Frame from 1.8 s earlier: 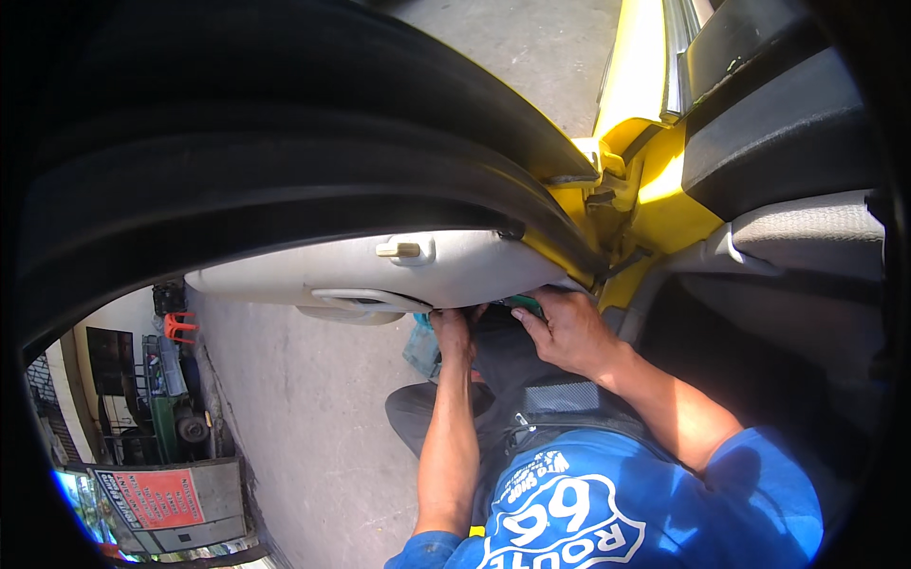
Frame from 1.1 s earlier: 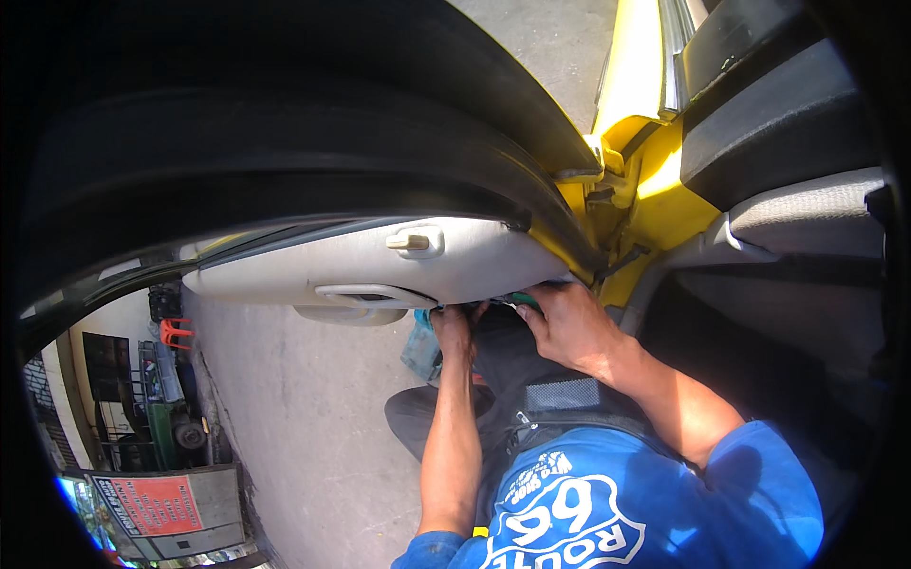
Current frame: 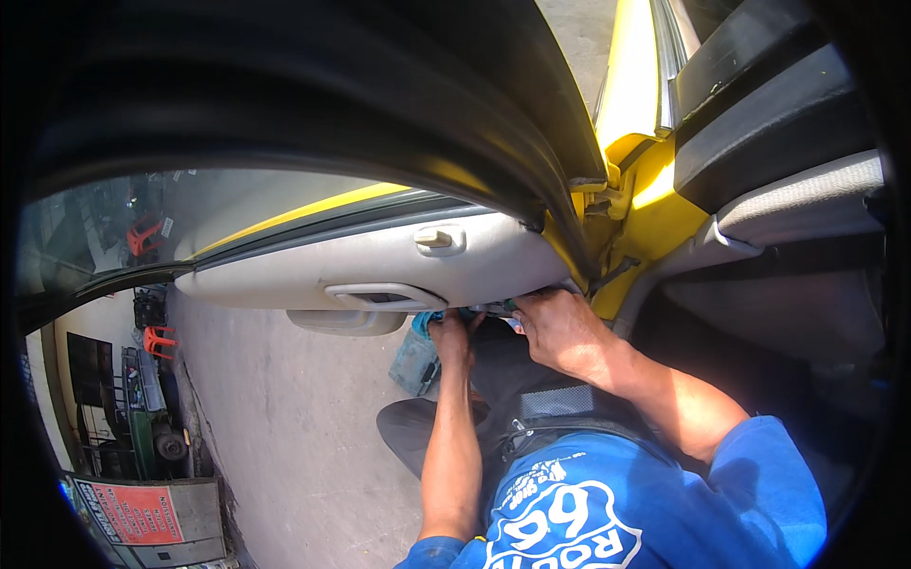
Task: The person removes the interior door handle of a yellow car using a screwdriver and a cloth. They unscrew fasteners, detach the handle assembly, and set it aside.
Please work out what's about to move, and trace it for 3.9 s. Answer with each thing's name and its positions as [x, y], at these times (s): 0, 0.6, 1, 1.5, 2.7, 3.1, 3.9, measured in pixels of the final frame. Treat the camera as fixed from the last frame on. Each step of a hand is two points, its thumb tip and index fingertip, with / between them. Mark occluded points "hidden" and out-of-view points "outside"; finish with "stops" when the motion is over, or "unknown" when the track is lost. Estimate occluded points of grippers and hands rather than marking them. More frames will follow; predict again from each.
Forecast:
right hand: [520, 316]/[517, 303] [538, 317]/[529, 304] [535, 317]/[530, 308] [535, 318]/[526, 305] [543, 332]/[514, 312] stops

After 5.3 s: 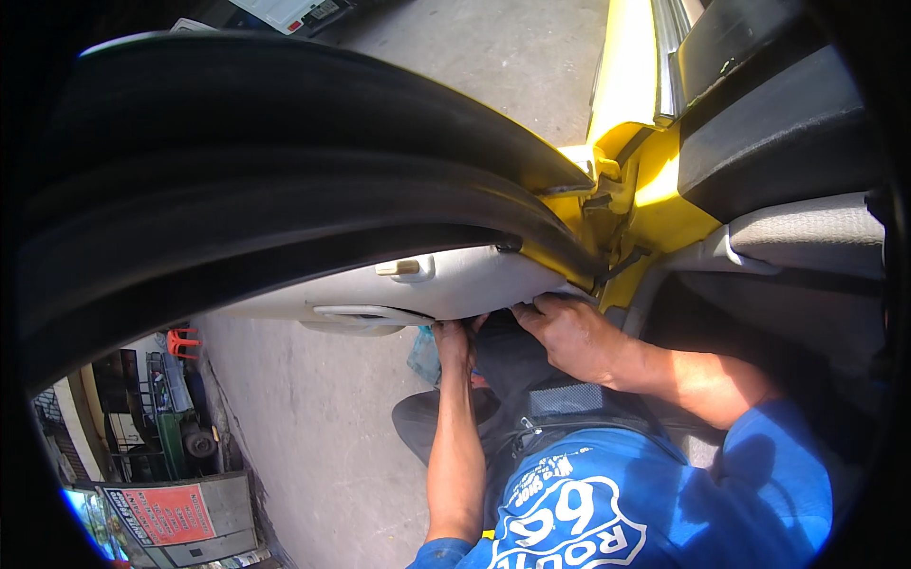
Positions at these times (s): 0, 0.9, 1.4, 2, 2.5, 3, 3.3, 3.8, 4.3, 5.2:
right hand: [544, 332]/[523, 307] [538, 333]/[507, 314] [526, 328]/[505, 313] [534, 340]/[520, 321] [540, 333]/[524, 311] [539, 330]/[519, 307] [534, 326]/[516, 300] [533, 331]/[517, 308] [547, 331]/[528, 308] [539, 330]/[517, 306]

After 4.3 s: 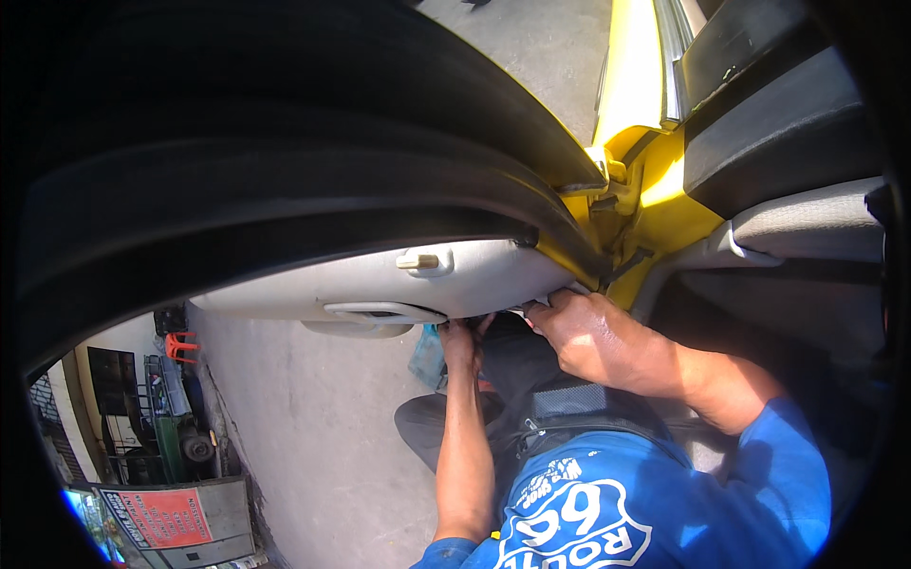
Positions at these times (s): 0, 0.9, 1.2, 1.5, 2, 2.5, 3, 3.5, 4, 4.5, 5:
green-handled screwdriver: hidden hidden hidden hidden hidden hidden hidden [531, 309] [636, 327] [688, 335] hidden
teal cloth rag: [430, 331] [431, 335] [430, 338] [429, 337] [433, 337] [445, 323] [444, 314] [441, 323] [439, 329] [456, 330] [472, 383]
left hand: [447, 300]/[457, 294] [448, 301]/[456, 294] [449, 300]/[456, 293] [450, 303]/[456, 295] [459, 307]/[467, 300] [471, 297]/[477, 289] [464, 288]/[471, 276] [456, 298]/[465, 288] [454, 297]/[464, 286] [462, 343]/[467, 331] [419, 384]/[436, 388]
right hand: [555, 331]/[536, 308] [545, 331]/[523, 308] [541, 330]/[524, 313] [538, 328]/[523, 312] [533, 334]/[513, 313] [530, 326]/[510, 312] [526, 328]/[513, 317] [560, 332]/[533, 306] [543, 330]/[522, 311] [698, 341]/[694, 331] [660, 336]/[654, 319]

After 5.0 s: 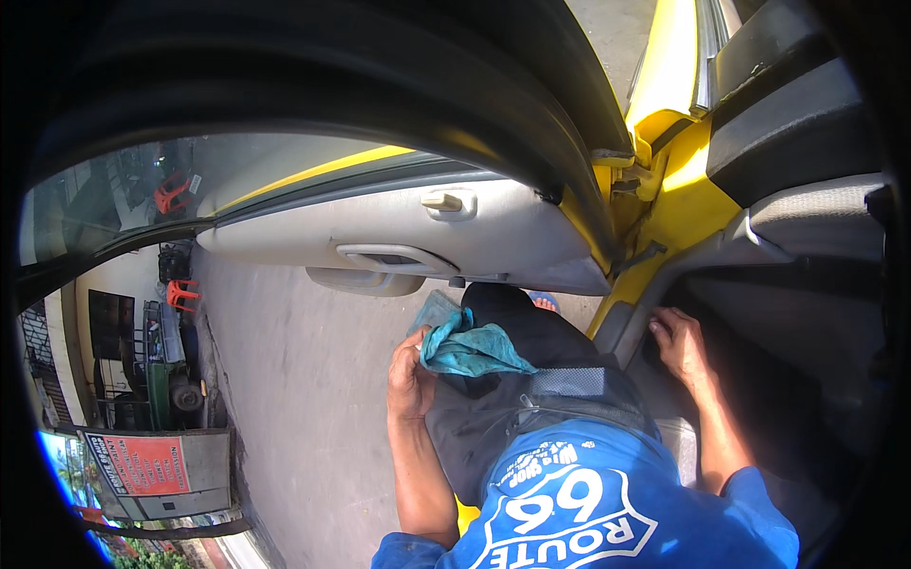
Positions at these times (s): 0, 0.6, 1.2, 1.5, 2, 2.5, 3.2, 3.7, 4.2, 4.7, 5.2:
teal cloth rag: [473, 350] [512, 333] [530, 331] [513, 343] [500, 319] [501, 323] [499, 319] [502, 325] [508, 326] [507, 327] [493, 320]
left hand: [420, 344]/[436, 351] [498, 340]/[491, 328] [498, 331]/[489, 316] [501, 331]/[496, 321] [480, 280]/[470, 273] [492, 301]/[476, 287] [481, 298]/[474, 287] [465, 284]/[467, 279] [499, 306]/[499, 296] [462, 285]/[459, 277] [470, 279]/[470, 274]
right hand: [662, 335]/[658, 317] [537, 322]/[545, 303] [558, 329]/[557, 307] [520, 337]/[522, 325] [515, 284]/[517, 291] [516, 297]/[512, 285] [521, 293]/[523, 286] [521, 281]/[512, 287] [517, 320]/[521, 294] [511, 283]/[504, 282] [507, 282]/[502, 289]

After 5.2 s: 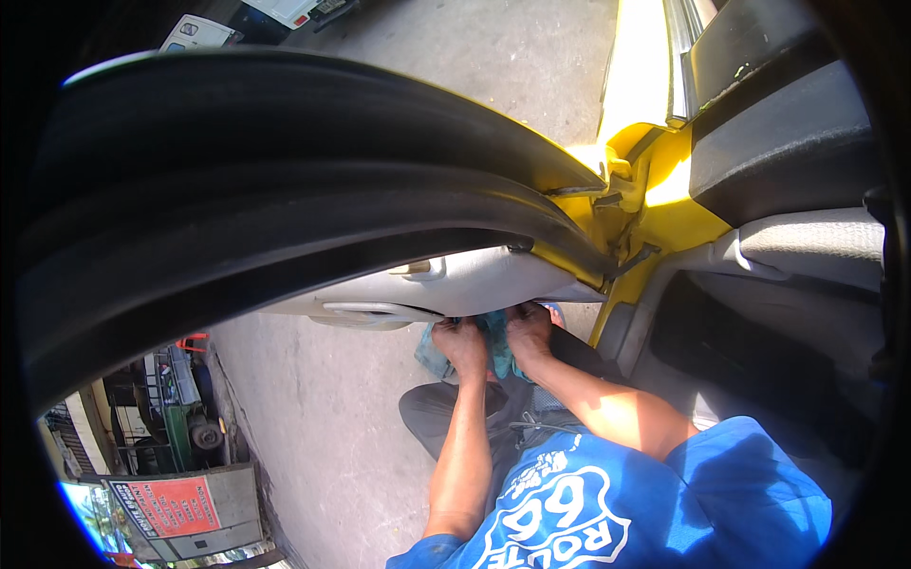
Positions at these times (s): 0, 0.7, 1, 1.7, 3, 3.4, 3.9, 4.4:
teal cloth rag: [494, 339] [502, 327] [501, 322] [502, 315] [521, 307] stops
left hand: [466, 302]/[465, 296] [455, 297]/[448, 289] [448, 295]/[441, 287] [444, 296]/[441, 294] [460, 305]/[461, 304] [483, 295]/[473, 303] [485, 287]/[481, 289] [486, 287]/[485, 288]
right hand: [503, 299]/[500, 306] [506, 293]/[500, 287] [509, 292]/[499, 290] [519, 286]/[509, 283] [530, 286]/[524, 288] [535, 312]/[515, 288] [536, 311]/[512, 287] [548, 309]/[520, 287]

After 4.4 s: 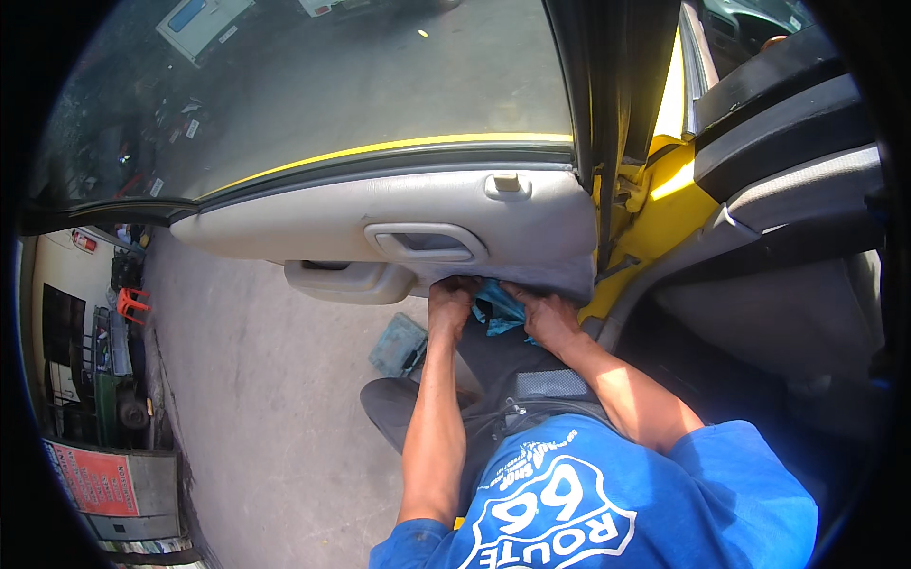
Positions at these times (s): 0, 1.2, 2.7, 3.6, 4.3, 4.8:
green-handled screwdriver: hidden hidden hidden hidden [588, 333] [547, 305]
left hand: [475, 279]/[473, 281] [470, 282]/[471, 288] [461, 313]/[458, 319] [469, 288]/[463, 291] [462, 290]/[454, 283] [456, 298]/[448, 288]
right hand: [529, 309]/[505, 285] [522, 309]/[500, 282] [520, 321]/[515, 315] [655, 395]/[662, 385] [594, 346]/[577, 318] [547, 316]/[541, 292]

